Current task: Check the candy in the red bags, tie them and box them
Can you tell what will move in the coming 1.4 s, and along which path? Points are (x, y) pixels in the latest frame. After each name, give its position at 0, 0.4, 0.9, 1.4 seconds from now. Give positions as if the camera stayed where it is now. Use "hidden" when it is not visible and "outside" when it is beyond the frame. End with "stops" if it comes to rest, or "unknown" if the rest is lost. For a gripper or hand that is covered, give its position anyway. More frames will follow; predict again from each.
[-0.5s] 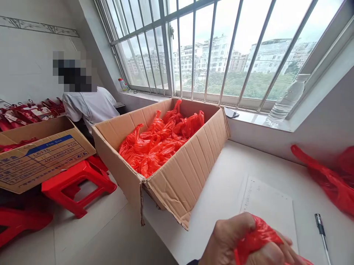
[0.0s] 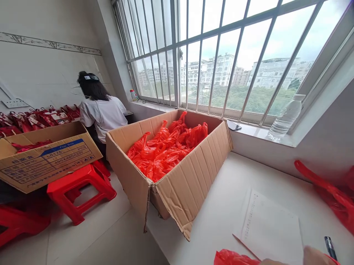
red plastic candy bag: (283, 259) outside outside outside

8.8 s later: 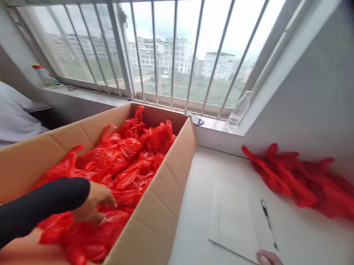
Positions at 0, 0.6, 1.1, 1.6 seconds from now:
red plastic candy bag: hidden (287, 171) outside outside

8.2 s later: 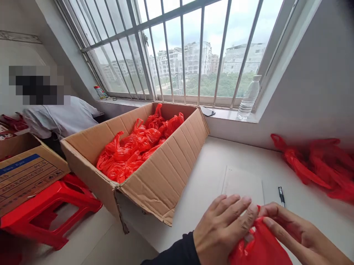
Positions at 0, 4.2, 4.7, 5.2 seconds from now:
red plastic candy bag: (301, 166) (301, 166) (273, 185) (238, 210)

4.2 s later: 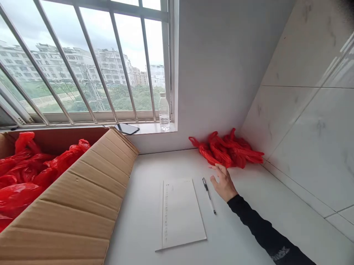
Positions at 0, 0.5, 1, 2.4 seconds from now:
red plastic candy bag: (206, 152) (196, 186) outside outside

